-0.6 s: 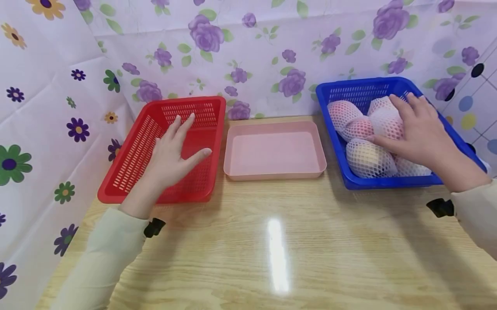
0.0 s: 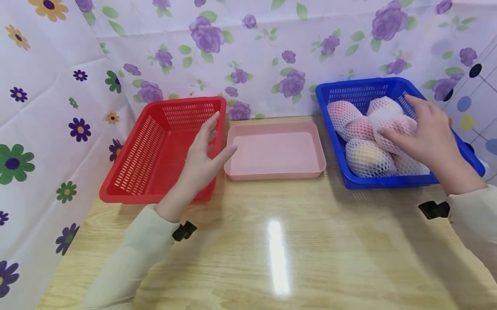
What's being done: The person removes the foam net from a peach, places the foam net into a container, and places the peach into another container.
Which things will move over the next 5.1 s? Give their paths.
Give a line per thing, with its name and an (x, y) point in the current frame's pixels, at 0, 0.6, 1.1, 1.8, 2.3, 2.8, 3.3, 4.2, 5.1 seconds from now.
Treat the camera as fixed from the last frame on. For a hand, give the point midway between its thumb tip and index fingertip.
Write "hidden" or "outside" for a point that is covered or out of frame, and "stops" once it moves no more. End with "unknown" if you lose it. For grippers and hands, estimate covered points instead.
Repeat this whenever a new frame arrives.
pink and cream peach: (394, 130) (394, 130) (394, 130) (396, 130) (397, 130) (397, 130) (396, 129) (397, 124) (358, 141)
white foam net: (391, 128) (391, 128) (391, 128) (393, 129) (393, 128) (393, 129) (392, 127) (392, 121) (355, 140)
left hand: (227, 130) (268, 139) (293, 147) (323, 156) (333, 160) (338, 160) (339, 161) (332, 164) (306, 151)
right hand: (388, 113) (392, 117) (392, 120) (394, 124) (393, 129) (393, 130) (394, 130) (390, 123) (354, 137)

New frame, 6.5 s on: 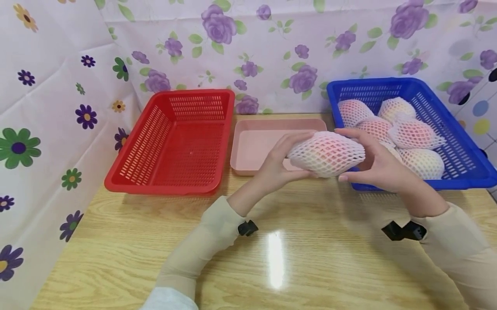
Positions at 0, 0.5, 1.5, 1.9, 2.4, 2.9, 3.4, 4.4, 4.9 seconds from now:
pink and cream peach: (328, 154) (314, 158) (309, 159) (307, 158) (306, 159) (301, 160) (297, 161) (289, 162) (284, 165)
white foam net: (327, 154) (314, 158) (307, 159) (306, 158) (306, 158) (302, 159) (300, 160) (300, 162) (297, 165)
left hand: (309, 154) (298, 158) (268, 152) (267, 154) (266, 152) (268, 156) (273, 161) (277, 161) (273, 167)
right hand: (332, 154) (317, 159) (310, 161) (310, 160) (310, 161) (307, 161) (305, 161) (306, 163) (304, 168)

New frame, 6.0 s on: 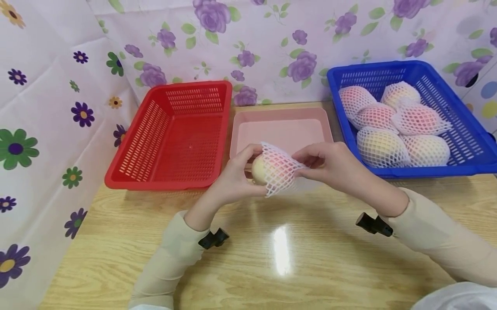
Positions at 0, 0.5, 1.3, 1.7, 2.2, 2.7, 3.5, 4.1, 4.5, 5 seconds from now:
pink and cream peach: (273, 170) (250, 153) (187, 83) (178, 67) (187, 85) (191, 97) (204, 109) (207, 113) stops
white foam net: (285, 170) (285, 160) (257, 114) (248, 109) (248, 119) (246, 127) (249, 132) stops
left hand: (265, 170) (247, 153) (182, 81) (174, 67) (186, 86) (188, 97) (200, 110) (204, 115) (197, 107) (200, 88)
right hand: (290, 167) (291, 153) (276, 113) (263, 113) (257, 124) (254, 131) (258, 137) (259, 137) (260, 138) (260, 132)

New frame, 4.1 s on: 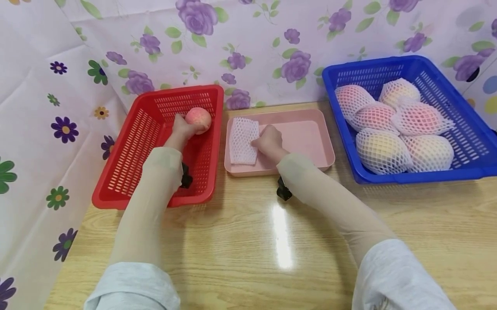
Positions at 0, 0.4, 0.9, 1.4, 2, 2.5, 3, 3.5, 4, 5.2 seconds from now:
left hand: (195, 121) (187, 113) (188, 94) (210, 84) (246, 91) (294, 118) (328, 139) (342, 149) (346, 152) (345, 152)
right hand: (254, 142) (254, 143) (255, 138) (260, 124) (311, 107) (360, 102) (376, 113) (377, 129) (377, 140) (365, 142)

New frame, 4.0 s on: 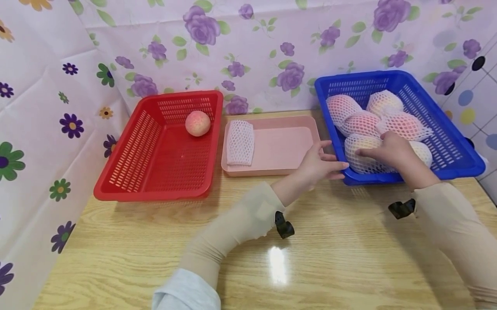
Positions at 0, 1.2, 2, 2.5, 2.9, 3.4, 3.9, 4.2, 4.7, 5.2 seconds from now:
yellow peach: (364, 152) (359, 151) (363, 149) (367, 140) (366, 138) (349, 144) (322, 155) (309, 156) (287, 160) (279, 156)
white foam net: (366, 155) (360, 152) (363, 150) (367, 142) (365, 139) (347, 146) (320, 156) (309, 157) (290, 160) (282, 156)
left hand: (335, 153) (334, 154) (334, 154) (332, 153) (327, 141) (318, 140) (301, 150) (291, 157) (275, 163) (267, 159)
right hand: (363, 144) (353, 146) (360, 141) (365, 133) (362, 132) (347, 137) (329, 149) (318, 151) (299, 155) (289, 153)

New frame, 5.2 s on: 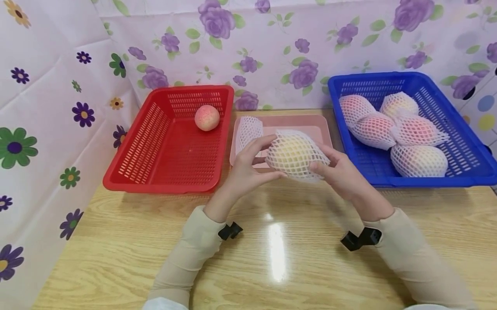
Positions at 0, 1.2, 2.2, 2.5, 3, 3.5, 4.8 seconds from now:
yellow peach: (294, 155) (288, 159) (276, 150) (277, 151) (268, 151) (256, 144) (175, 65)
white foam net: (297, 155) (302, 159) (299, 147) (299, 147) (298, 141) (308, 120) (286, 108)
left hand: (278, 157) (275, 161) (270, 152) (269, 153) (261, 154) (249, 147) (168, 62)
right hand: (301, 152) (302, 158) (299, 155) (298, 154) (300, 146) (313, 125) (293, 106)

